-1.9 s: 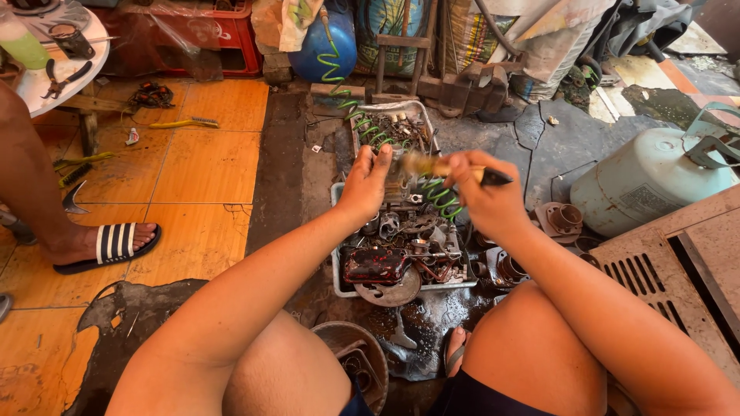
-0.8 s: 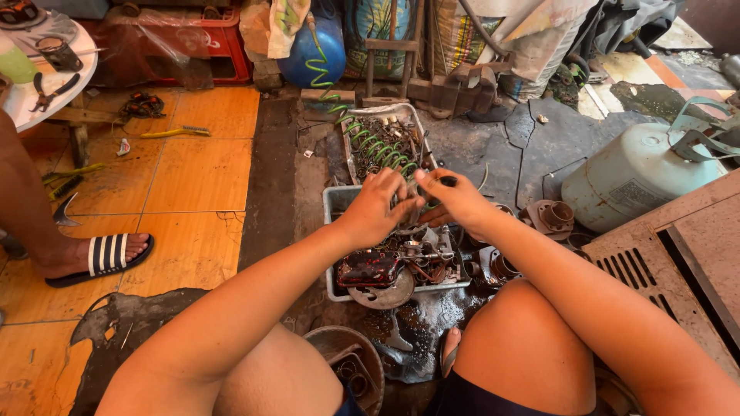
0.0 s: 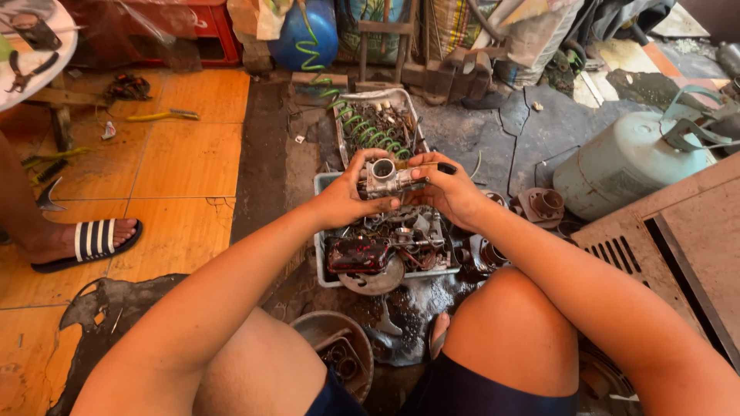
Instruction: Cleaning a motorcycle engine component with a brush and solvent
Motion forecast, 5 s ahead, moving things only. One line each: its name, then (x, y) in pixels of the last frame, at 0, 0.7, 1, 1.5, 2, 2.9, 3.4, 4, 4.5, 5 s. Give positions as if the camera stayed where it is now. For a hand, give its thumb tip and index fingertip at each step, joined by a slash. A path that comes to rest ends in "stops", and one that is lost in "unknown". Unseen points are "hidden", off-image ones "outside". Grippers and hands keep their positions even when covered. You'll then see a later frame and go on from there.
paintbrush with black-tipped wooden handle: (423, 166) (469, 196) (456, 199) (414, 219) (405, 192) (383, 226) (387, 211) (403, 207) (401, 203) (389, 223)
silver metal carburetor body: (387, 178) (380, 206) (380, 218) (364, 240) (373, 212) (360, 242) (367, 243) (366, 241) (359, 226) (364, 241)
left hand: (397, 203)/(385, 152) (363, 228)/(368, 193) (373, 241)/(377, 198) (370, 264)/(360, 229) (379, 233)/(365, 207) (366, 266)/(353, 240) (365, 267)/(358, 230) (368, 264)/(356, 231) (369, 250)/(346, 225) (368, 264)/(354, 230)
right hand: (410, 175)/(410, 163) (469, 187)/(451, 193) (454, 192)/(439, 195) (410, 216)/(403, 222) (400, 192)/(397, 194) (376, 226)/(375, 233) (381, 210)/(381, 220) (398, 205)/(397, 214) (392, 199)/(394, 212) (385, 220)/(385, 231)

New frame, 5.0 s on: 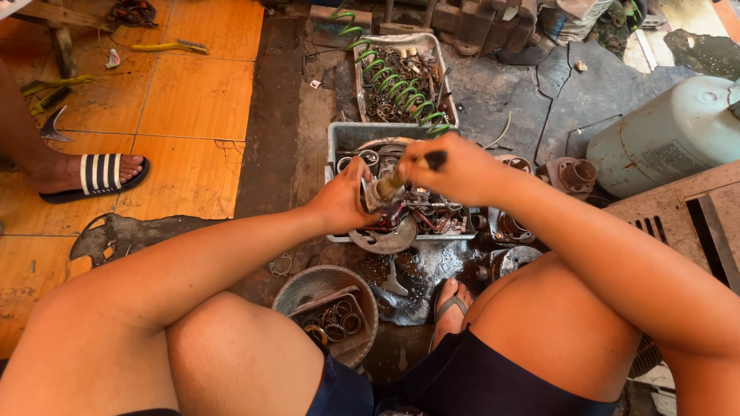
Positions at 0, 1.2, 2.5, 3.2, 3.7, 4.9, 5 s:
paintbrush with black-tipped wooden handle: (409, 173) (433, 143) (418, 159) (452, 138) (444, 145) (425, 169) (428, 165)
silver metal carburetor body: (378, 194) (383, 182) (390, 185) (383, 195) (375, 179) (388, 186) (390, 185)
left hand: (381, 218)/(368, 181) (391, 205)/(371, 174) (392, 208)/(379, 171) (377, 218)/(370, 184) (383, 197)/(371, 177) (382, 197)/(380, 184) (385, 200)/(382, 182)
right hand: (405, 169)/(404, 182) (419, 130)/(420, 148) (397, 150)/(414, 167) (437, 127)/(443, 142) (441, 146)/(429, 153) (410, 173)/(406, 176) (410, 170)/(408, 171)

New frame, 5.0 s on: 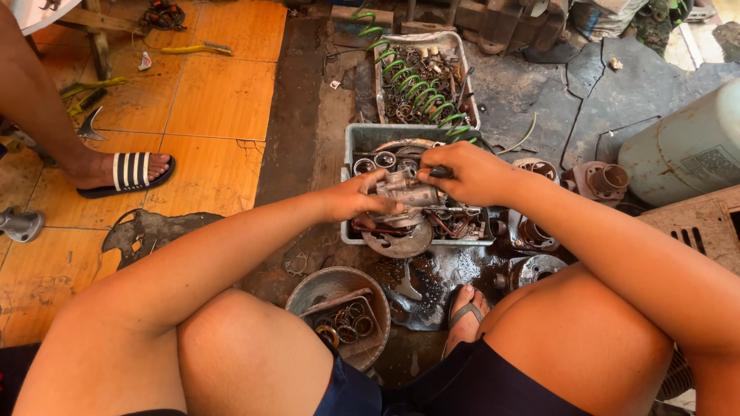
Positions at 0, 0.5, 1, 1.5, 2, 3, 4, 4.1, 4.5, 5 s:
paintbrush with black-tipped wooden handle: (443, 173) (455, 149) (460, 144) (462, 198) (429, 182) (439, 164) (456, 136) (466, 131) (461, 144) (448, 175)
silver metal carburetor body: (404, 193) (417, 187) (417, 185) (399, 169) (388, 165) (389, 151) (394, 159) (395, 161) (395, 180) (407, 219)
left hand: (398, 208)/(396, 188) (418, 221)/(419, 167) (406, 204)/(408, 187) (406, 186)/(387, 174) (394, 177)/(374, 168) (394, 168)/(373, 157) (394, 166)/(385, 163) (393, 168)/(386, 165) (401, 201)/(388, 181) (403, 243)/(400, 217)
right hand: (424, 178)/(422, 179) (428, 150)/(445, 179) (440, 149)/(453, 166) (415, 174)/(428, 204) (409, 184)/(421, 198) (419, 167)/(422, 185) (452, 122)/(444, 138) (463, 115)/(458, 126) (461, 129)/(454, 143) (440, 157)/(440, 176)

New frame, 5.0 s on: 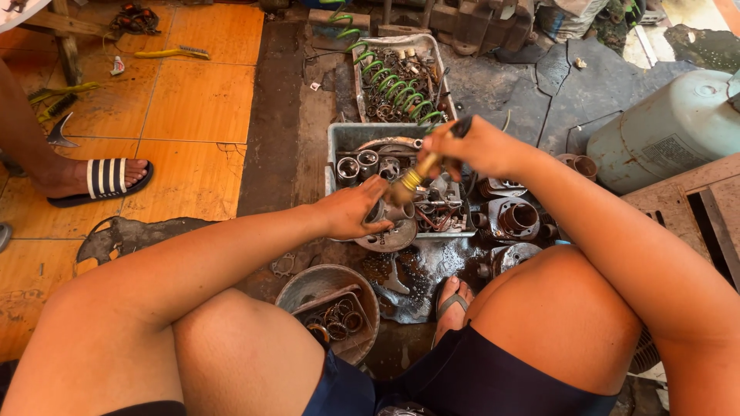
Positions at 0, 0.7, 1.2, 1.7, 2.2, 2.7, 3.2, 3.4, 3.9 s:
paintbrush with black-tipped wooden handle: (429, 161) (457, 111) (427, 126) (425, 142) (433, 137) (440, 127) (435, 134) (439, 133) (413, 155)
silver metal carburetor body: (392, 207) (387, 174) (368, 145) (375, 157) (378, 165) (377, 163) (379, 172) (384, 174) (393, 193)
left hand: (389, 230)/(385, 206) (392, 187)/(379, 168) (362, 140)/(353, 145) (373, 149)/(363, 160) (371, 152)/(368, 168) (386, 168)/(368, 165) (388, 188)/(370, 166) (390, 192)/(374, 167) (404, 213)/(397, 141)
right hand: (421, 143)/(422, 162) (461, 89)/(445, 108) (414, 121)/(409, 132) (417, 141)/(415, 143) (420, 133)/(418, 133) (432, 120)/(429, 127) (428, 121)/(418, 133) (434, 119)/(425, 130) (412, 166)/(410, 163)

